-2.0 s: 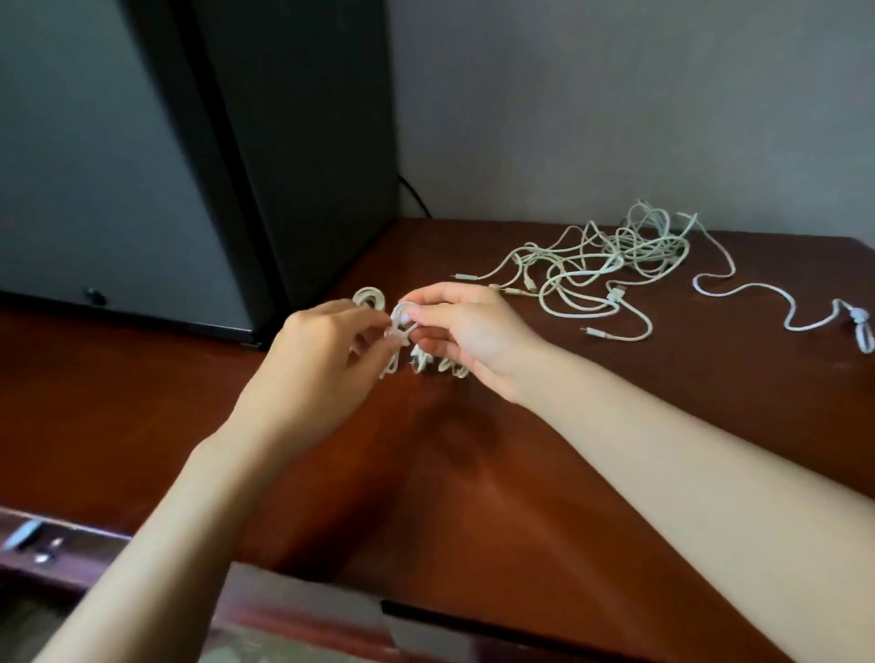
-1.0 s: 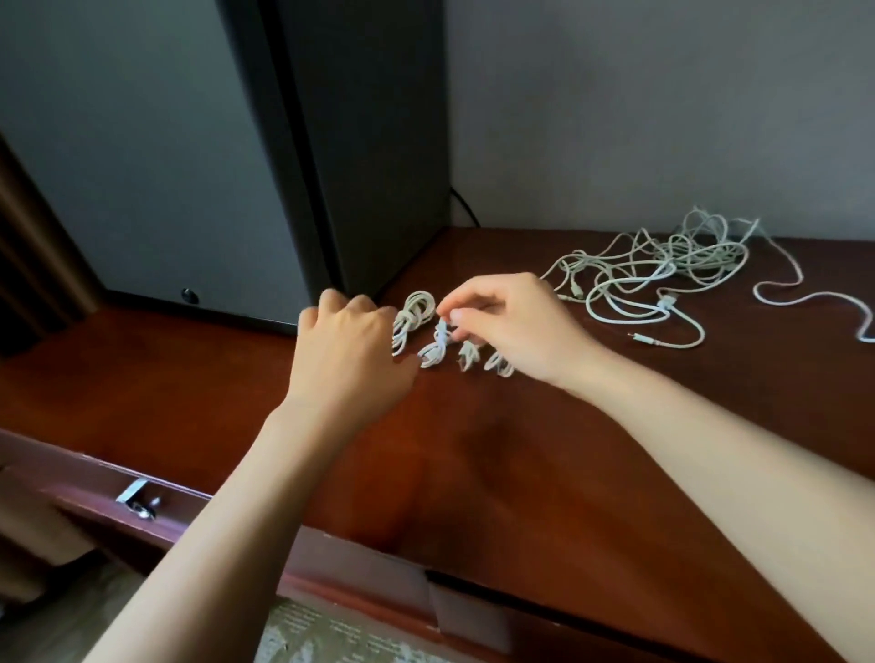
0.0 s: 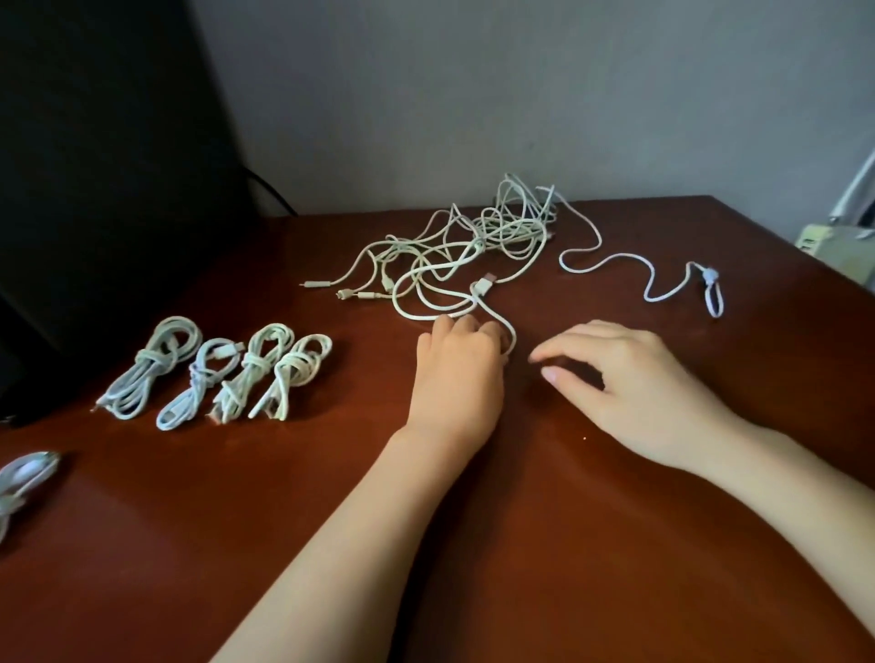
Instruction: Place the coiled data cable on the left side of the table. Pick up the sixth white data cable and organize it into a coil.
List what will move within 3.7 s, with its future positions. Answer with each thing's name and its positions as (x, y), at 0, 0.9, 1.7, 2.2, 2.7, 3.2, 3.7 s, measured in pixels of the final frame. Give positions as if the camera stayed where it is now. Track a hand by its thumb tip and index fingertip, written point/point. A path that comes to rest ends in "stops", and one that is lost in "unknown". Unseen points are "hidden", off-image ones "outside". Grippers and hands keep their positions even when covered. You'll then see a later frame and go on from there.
long thick white data cable: (451, 298) (535, 278) (516, 278) (577, 362) (476, 388) (567, 317) (587, 365)
left hand: (504, 342)/(500, 328) (488, 277)/(500, 296) (506, 304)/(527, 261) (546, 343)/(580, 341) (481, 306)/(507, 299) (522, 338)/(567, 310) (495, 317)/(494, 306)
right hand: (545, 371)/(525, 363) (591, 298)/(561, 289) (574, 330)/(556, 321) (593, 294)/(563, 320) (507, 395)/(501, 380) (584, 319)/(600, 222) (599, 294)/(580, 278)

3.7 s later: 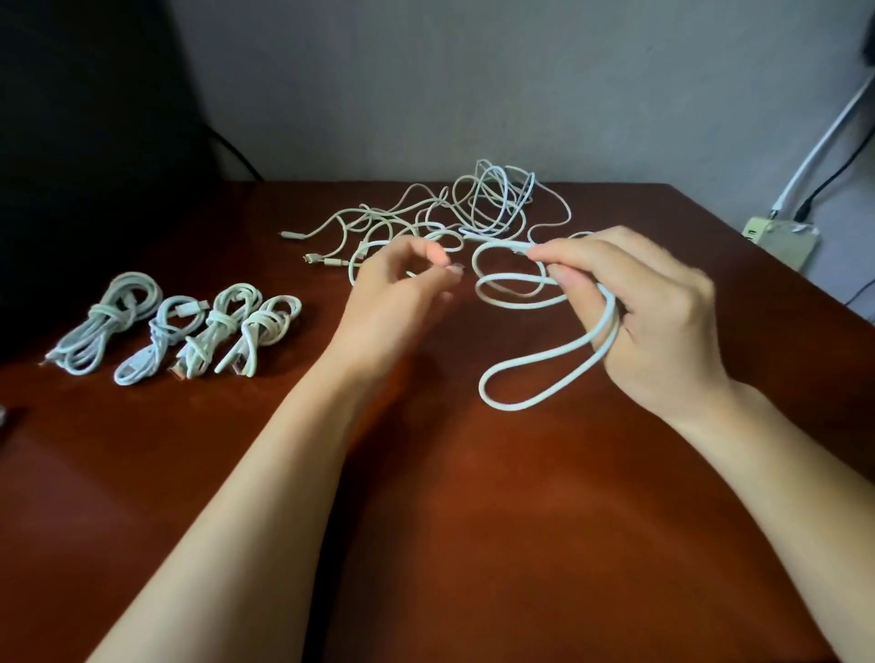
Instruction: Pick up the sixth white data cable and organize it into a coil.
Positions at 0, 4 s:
long thick white data cable: (547, 321) (570, 351)
tangled pile of white cables: (462, 216) (440, 240)
left hand: (463, 277)/(463, 266) (499, 282)/(514, 316)
right hand: (560, 252)/(544, 238) (531, 291)/(552, 297)

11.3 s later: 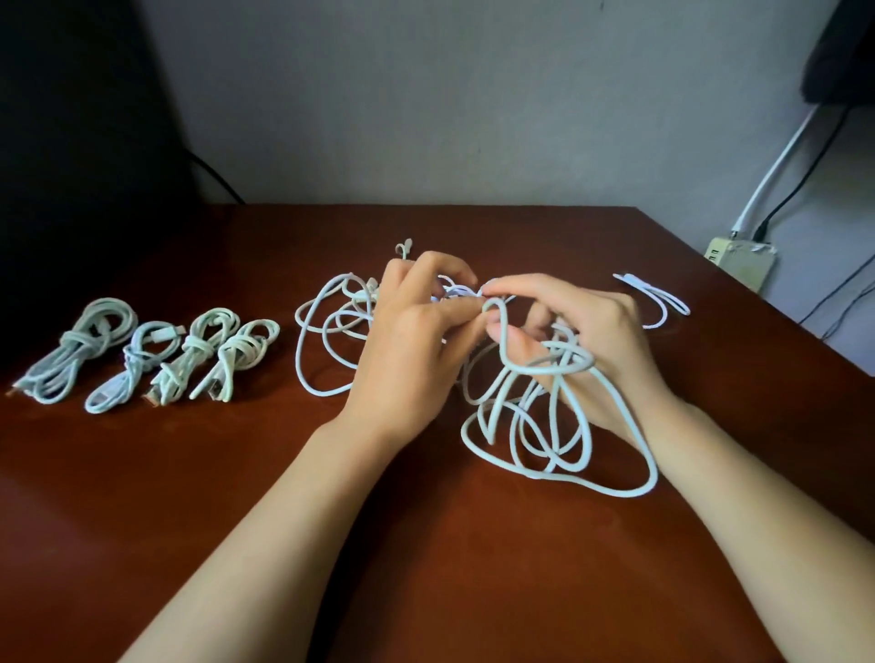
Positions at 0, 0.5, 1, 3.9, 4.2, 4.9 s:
long thick white data cable: (550, 403) (595, 356) (639, 311) hidden (562, 345) (526, 358)
tangled pile of white cables: (362, 312) (364, 312) (379, 293) (460, 242) stops
left hand: (493, 302)/(493, 314) (498, 316)/(486, 301) (415, 309)/(408, 303) (486, 265)/(488, 229) (477, 224)/(500, 220) (555, 380)/(530, 273)

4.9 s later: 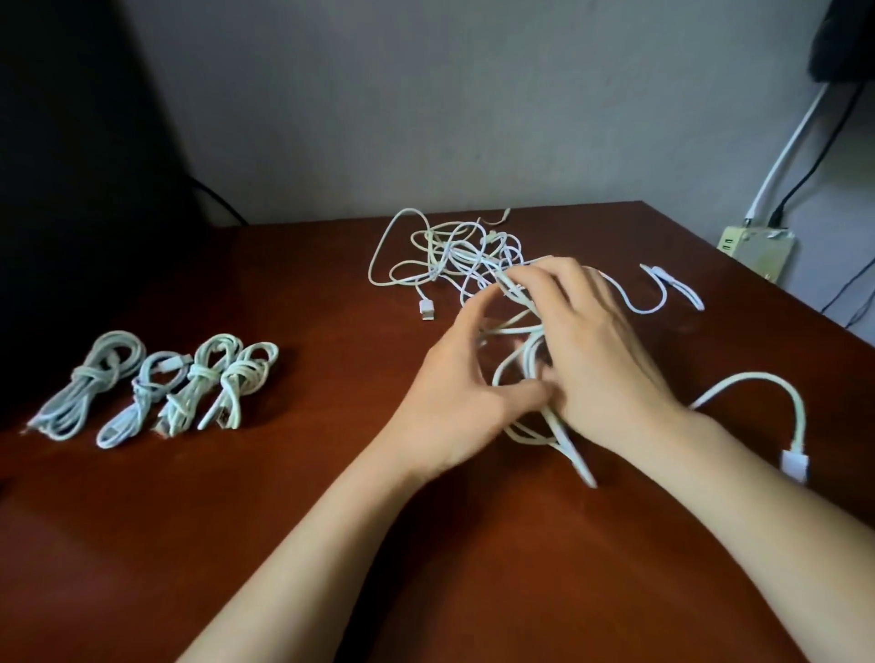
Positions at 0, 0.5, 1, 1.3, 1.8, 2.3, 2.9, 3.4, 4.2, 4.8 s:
long thick white data cable: (533, 369) (452, 344) (402, 326) (414, 287) (514, 358) (426, 352) (419, 337) (445, 332) (553, 348) (600, 344)
left hand: (564, 392)/(531, 282) (415, 323)/(406, 279) (369, 332)/(383, 299) (391, 324)/(404, 274) (460, 322)/(460, 277) (574, 390)/(549, 267) (381, 274)/(402, 229) (386, 292)/(414, 237) (391, 310)/(416, 264) (435, 329)/(453, 334)
right hand: (542, 363)/(506, 277) (533, 309)/(523, 264) (517, 322)/(539, 366) (578, 256)/(567, 308) (603, 227)/(597, 287) (573, 246)/(567, 291) (473, 363)/(458, 325) (511, 305)/(507, 334) (662, 260)/(656, 219) (471, 360)/(448, 320)

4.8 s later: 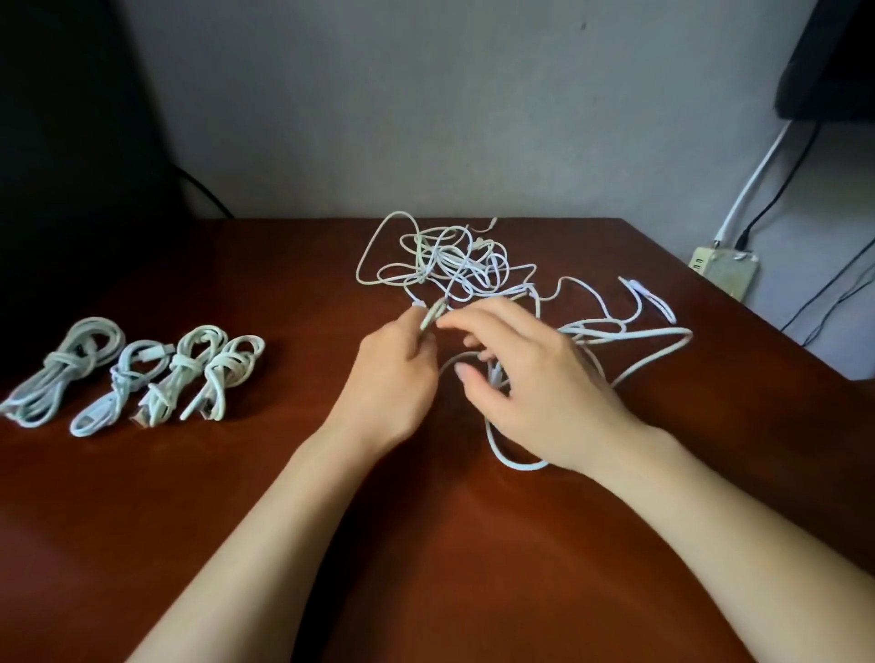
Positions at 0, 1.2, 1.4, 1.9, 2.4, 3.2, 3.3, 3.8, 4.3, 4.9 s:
long thick white data cable: (581, 349) (489, 322) (532, 328) (475, 327) (463, 336) (444, 290) (434, 289) (435, 314) (372, 318) (356, 353)
left hand: (424, 329)/(441, 334) (253, 232)/(290, 222) (336, 248)/(378, 254) (497, 316)/(525, 354) (499, 348)/(526, 348) (430, 284)/(473, 286) (417, 277)/(461, 277) (432, 312)/(467, 312) (369, 269)/(400, 249) (300, 257)/(321, 237)
right hand: (459, 360)/(438, 319) (596, 292)/(595, 307) (557, 276)/(548, 280) (507, 291)/(476, 263) (517, 283)/(494, 322) (501, 314)/(491, 288) (474, 338)/(466, 291) (439, 400)/(421, 356) (447, 405)/(427, 331) (487, 327)/(494, 341)

